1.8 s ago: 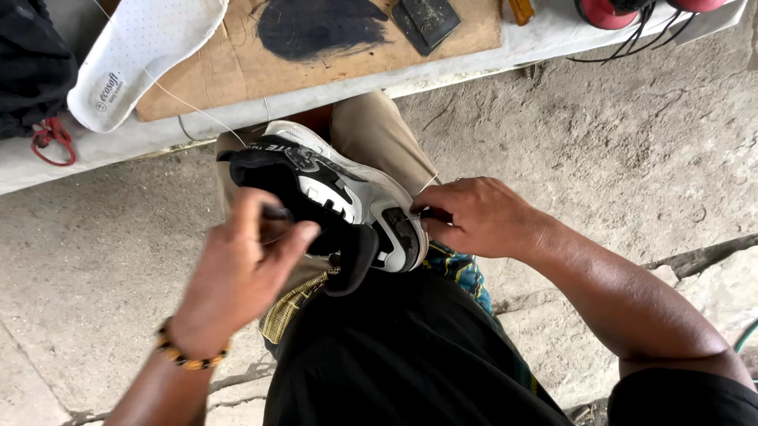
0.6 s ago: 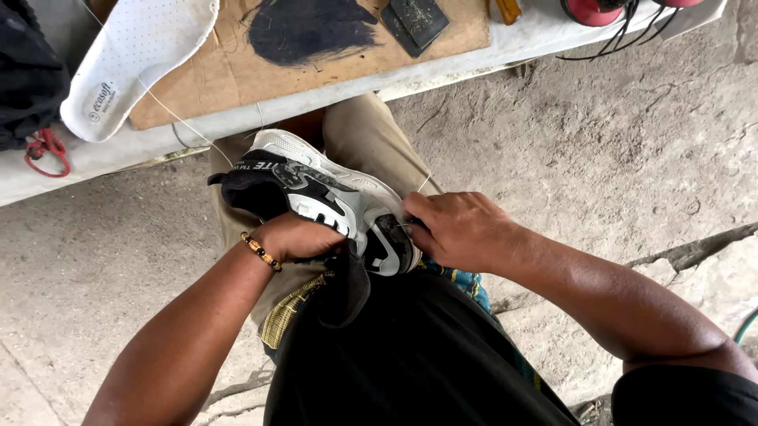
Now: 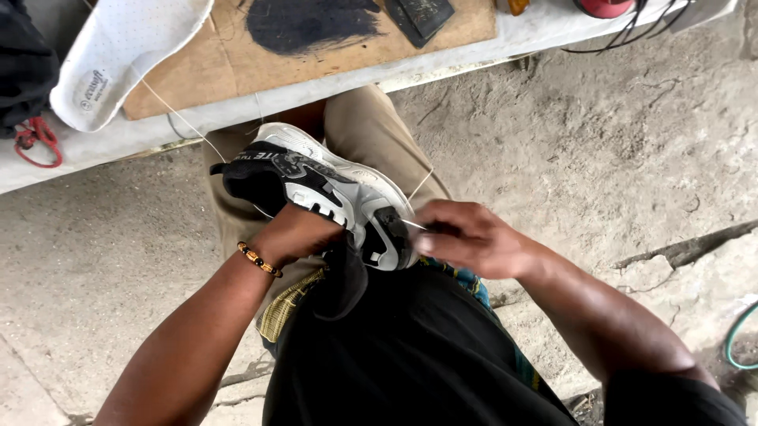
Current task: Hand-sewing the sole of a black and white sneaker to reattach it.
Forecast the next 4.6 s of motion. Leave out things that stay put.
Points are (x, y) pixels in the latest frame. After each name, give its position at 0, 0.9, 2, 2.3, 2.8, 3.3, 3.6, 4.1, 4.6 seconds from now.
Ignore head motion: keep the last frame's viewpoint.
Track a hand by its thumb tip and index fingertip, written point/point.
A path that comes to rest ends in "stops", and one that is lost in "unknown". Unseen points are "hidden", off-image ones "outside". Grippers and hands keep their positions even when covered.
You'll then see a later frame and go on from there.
black and white sneaker: (326, 196) (333, 223) (333, 223) (333, 223) (333, 223) (333, 223) (333, 223) (326, 206) (329, 206)
red-handled sewing awl: (436, 230) (438, 207) (475, 220) (707, 335) (461, 193) (469, 187) (472, 207) (446, 215) (450, 220)
white sewing thread: (420, 186) (422, 191) (424, 194) (597, 227) (424, 142) (476, 148) (424, 178) (386, 160) (414, 179)
left hand: (351, 221)/(342, 223) (225, 223)/(231, 211) (310, 208)/(300, 180) (456, 222)/(444, 227) (414, 172)/(415, 166) (454, 168)/(487, 105) (235, 170)/(219, 145) (285, 205)/(268, 178) (232, 198)/(233, 211)
right hand: (421, 241)/(407, 239) (438, 208)/(424, 195) (488, 228)/(451, 220) (722, 364)/(655, 310) (440, 203)/(424, 200) (440, 187)/(441, 176) (458, 205)/(456, 195) (440, 213)/(439, 232) (417, 240)/(426, 209)

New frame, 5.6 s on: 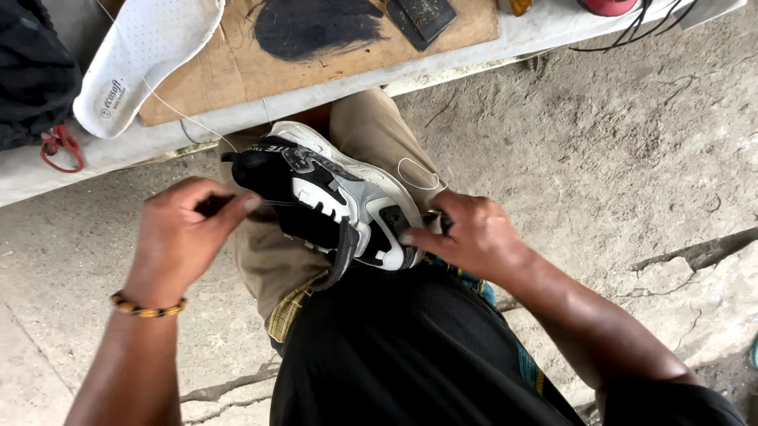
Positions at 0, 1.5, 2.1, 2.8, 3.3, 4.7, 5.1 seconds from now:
red-handled sewing awl: (441, 220) (446, 232) (432, 231) (436, 222) hidden (437, 205) (440, 209)
white sewing thread: (417, 175) (426, 165) (426, 165) (426, 165) (426, 165) (182, 130) (191, 132)
left hand: (255, 204)/(245, 201) (384, 230)/(395, 233) (380, 238)/(362, 238) (383, 246)/(349, 249) (394, 247)/(359, 254) (222, 229)/(224, 219) (265, 198)/(265, 193)
right hand: (408, 233)/(426, 215) (438, 234)/(421, 217) (432, 231)/(427, 231) (439, 234)/(420, 228) (414, 245)/(407, 226) (430, 217)/(422, 206) (422, 214)/(422, 205)

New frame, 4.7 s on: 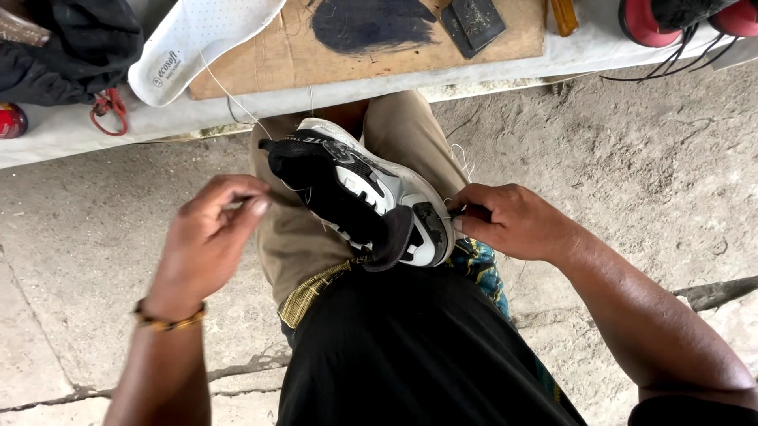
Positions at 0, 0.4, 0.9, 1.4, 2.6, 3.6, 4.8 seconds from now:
red-handled sewing awl: (469, 212) (473, 215) (472, 213) (473, 214) (460, 226) (475, 228) (731, 128)
white sewing thread: (243, 109) (244, 114) (252, 133) (322, 199) (462, 168) (465, 178) (544, 156)
left hand: (265, 209)/(269, 199) (304, 186)/(304, 180) (307, 204)/(294, 193) (309, 220)/(302, 197) (404, 222)/(393, 234) (317, 218)/(306, 217) (312, 196)/(295, 209)
right hand: (461, 222)/(453, 211) (455, 219)/(454, 210) (456, 220)/(456, 210) (457, 222)/(455, 210) (443, 233)/(461, 224) (472, 232)/(457, 225) outside/(753, 90)

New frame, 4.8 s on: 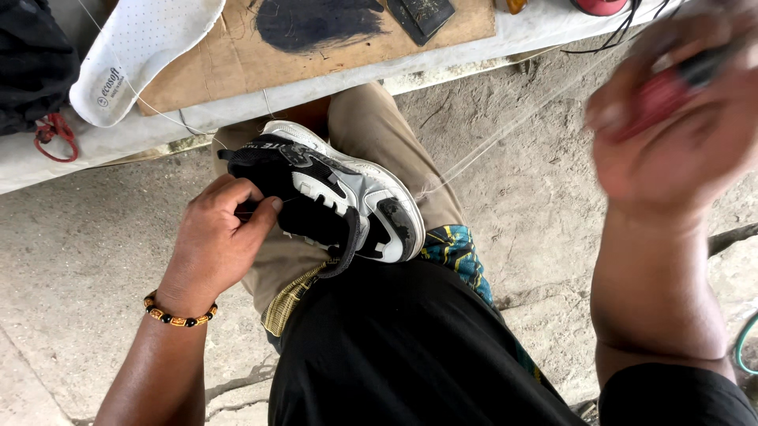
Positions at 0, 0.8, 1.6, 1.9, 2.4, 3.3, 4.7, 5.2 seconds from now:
red-handled sewing awl: (669, 89) hidden (489, 223) (436, 213) (443, 213) (452, 229) (437, 217) (416, 222)
white sewing thread: (497, 136) (423, 165) (459, 193) (427, 203) (296, 203) (432, 185) stops
left hand: (276, 201)/(260, 216) (284, 204)/(275, 215) (305, 227)/(313, 210) (319, 224)/(303, 214) (281, 204)/(259, 210) (367, 218)/(386, 225) (365, 242)/(381, 243) (370, 240)/(377, 241)
right hand: (738, 61)/(686, 49) (475, 165)/(479, 166) (485, 202)/(483, 221) (400, 227)/(427, 205) (410, 228)/(423, 220) (444, 228)/(430, 209) (434, 223)/(422, 219) (422, 232)/(414, 219)

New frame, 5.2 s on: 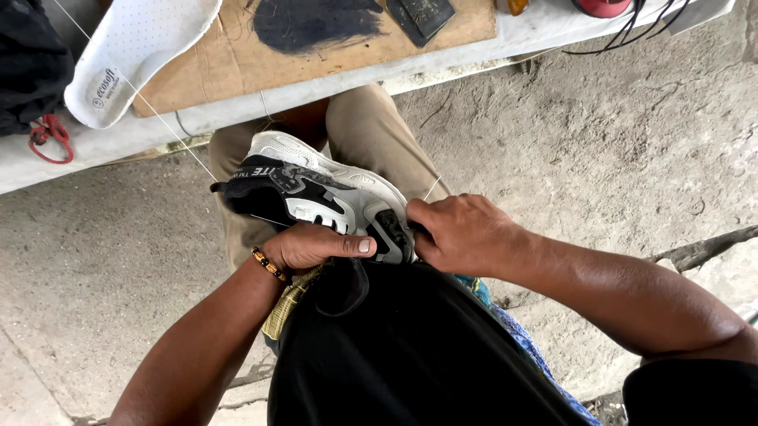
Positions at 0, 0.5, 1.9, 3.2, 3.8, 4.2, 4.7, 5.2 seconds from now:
red-handled sewing awl: (416, 227) (433, 210) (435, 209) (437, 212) (441, 214) (443, 212) (438, 215) (428, 221)
white sewing thread: (434, 187) (434, 187) (434, 187) (434, 187) (225, 192) (299, 231) (309, 232) (432, 188)
left hand: (368, 245)/(376, 245) (366, 227)/(357, 244) (361, 219)/(352, 241) (367, 215)/(352, 244) (342, 217)/(323, 230) (277, 238)/(248, 222) (251, 249)/(261, 243) (368, 228)/(350, 232)
right hand: (421, 237)/(413, 223) (421, 222)/(421, 209) (419, 220)/(419, 208) (421, 222)/(421, 211) (426, 226)/(426, 210) (428, 225)/(427, 209) (431, 225)/(430, 211) (420, 226)/(432, 221)

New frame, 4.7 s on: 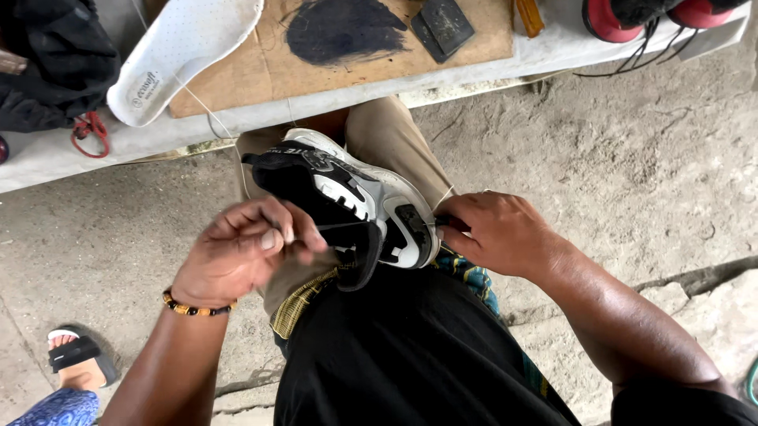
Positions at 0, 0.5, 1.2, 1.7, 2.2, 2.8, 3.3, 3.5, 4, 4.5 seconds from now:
red-handled sewing awl: (450, 221) (441, 227) (453, 218) (449, 220) (458, 215) (467, 217) (502, 233) (558, 232) (459, 205) (537, 178)
white sewing thread: (332, 226) (445, 196) (443, 197) (445, 195) (441, 198) (452, 196) (452, 199) (537, 204) (461, 159) (500, 141)
left hand: (276, 239)/(287, 233) (381, 232)/(362, 236) (372, 231)/(364, 225) (340, 223)/(320, 215) (245, 205)/(225, 202) (299, 202)/(289, 194) (429, 217)/(440, 185) (474, 214)/(461, 218) (471, 163)/(470, 152) (481, 190)/(473, 189)
right hand: (443, 230)/(443, 217) (432, 230)/(444, 227) (436, 227)/(439, 231) (414, 246)/(441, 212) (455, 216)/(443, 206) (460, 221)/(457, 211) (502, 222)/(472, 223) (578, 237)/(554, 208) (433, 211)/(432, 214) (520, 166)/(514, 145)

